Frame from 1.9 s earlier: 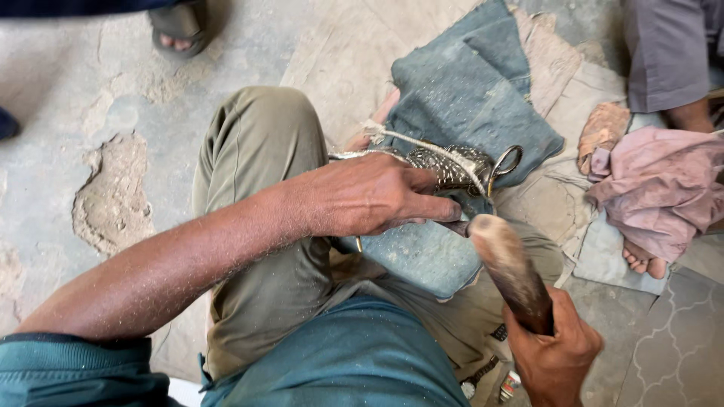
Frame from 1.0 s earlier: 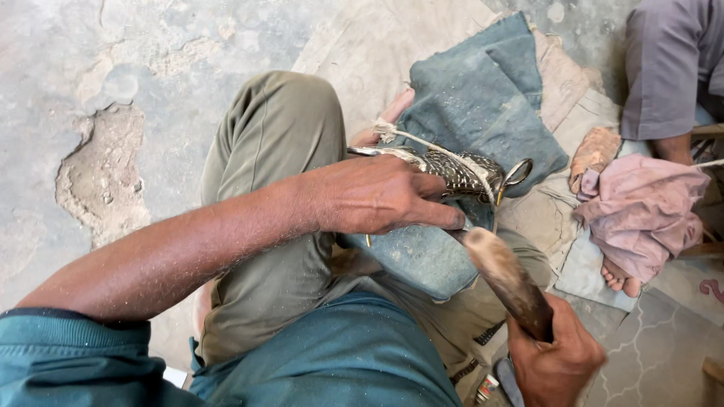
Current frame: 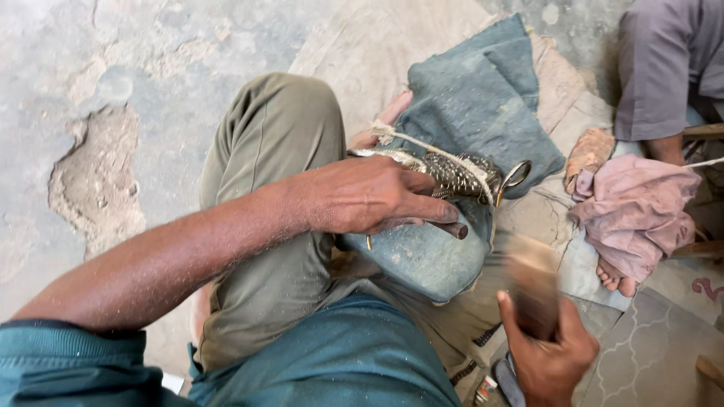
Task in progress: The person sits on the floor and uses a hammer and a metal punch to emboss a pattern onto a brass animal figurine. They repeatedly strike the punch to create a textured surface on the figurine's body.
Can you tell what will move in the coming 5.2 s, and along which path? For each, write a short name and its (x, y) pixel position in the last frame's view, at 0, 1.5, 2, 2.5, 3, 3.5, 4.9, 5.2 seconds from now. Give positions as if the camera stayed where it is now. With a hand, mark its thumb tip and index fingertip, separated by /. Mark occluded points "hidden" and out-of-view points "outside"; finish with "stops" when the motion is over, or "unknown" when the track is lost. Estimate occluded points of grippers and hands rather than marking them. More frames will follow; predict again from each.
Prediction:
brass animal figurine: (441, 175) (441, 175) (441, 175) (441, 175) (441, 175) (441, 175) (452, 187) (453, 195)
wooden stick mallet: (534, 292) (608, 318) (612, 313) (563, 291) (642, 361) (478, 305) stops
metal punch: (447, 226) (434, 225) (432, 220) (431, 221) (432, 223) (415, 137) (414, 194) (416, 159)
left hand: (426, 222)/(458, 222) (408, 222)/(446, 221) (407, 220)/(443, 220) (402, 223)/(440, 224) (409, 226)/(451, 218) (422, 167)/(421, 140) (436, 206)/(433, 178) (425, 184)/(418, 169)
right hand: (515, 299)/(535, 299) (506, 290)/(526, 292) (509, 291)/(531, 290) (504, 299)/(521, 294) (534, 296)/(546, 304) (477, 309)/(502, 293) (550, 175)/(561, 164) (536, 189)/(541, 182)

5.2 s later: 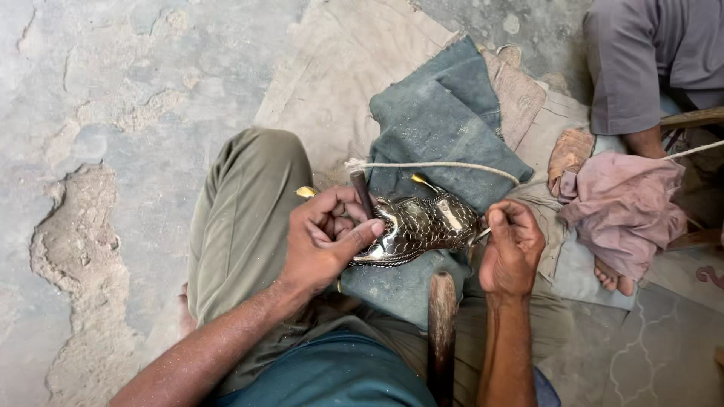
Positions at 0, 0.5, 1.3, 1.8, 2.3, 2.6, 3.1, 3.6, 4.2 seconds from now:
brass animal figurine: (413, 228) (406, 223) (394, 232) (332, 219) (346, 235) (376, 179) (380, 191) stops
metal punch: (365, 201) (380, 153) (486, 138) (290, 177) (378, 165) (449, 206) (464, 183) (520, 219) (577, 242)
left hand: (377, 226)/(369, 210) (382, 179)/(381, 157) (477, 174)/(478, 160) (286, 179)/(307, 192) (364, 177)/(376, 194) (446, 196)/(446, 208) (461, 189)/(453, 207) (515, 224)/(506, 242) (573, 248)/(564, 264)
right hand: (497, 213)/(501, 205) (501, 257)/(515, 250) (372, 339)/(376, 337) (353, 295)/(356, 269) (405, 243)/(401, 235) (498, 295)/(515, 273) (535, 333)/(541, 315) (519, 320)/(533, 309) (497, 302)/(500, 293)

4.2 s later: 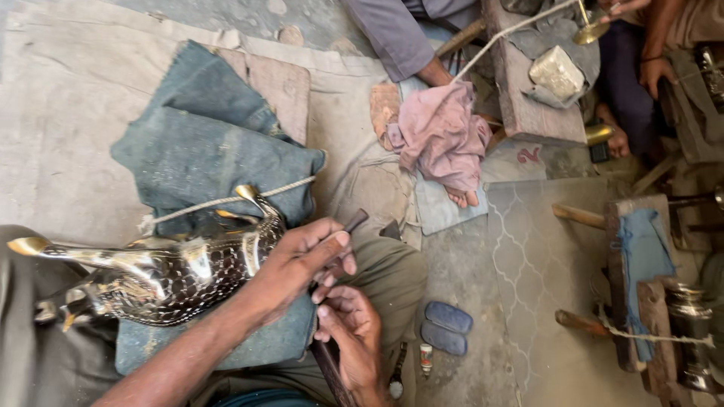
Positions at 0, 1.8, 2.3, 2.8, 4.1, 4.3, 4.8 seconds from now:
brass animal figurine: (181, 275) (228, 255) (218, 266) (232, 264) (206, 248) stops
wooden stick mallet: (329, 371) hidden hidden hidden (404, 271) (422, 255) (423, 190)
metal punch: (346, 228) (200, 217) (195, 223) hidden (305, 224) (313, 223) (326, 218)
left hand: (343, 237)/(347, 254) (198, 225)/(188, 218) (204, 227)/(205, 210) (202, 220)/(198, 191) (309, 249)/(312, 212) (306, 251)/(312, 217) (320, 248)/(323, 214)

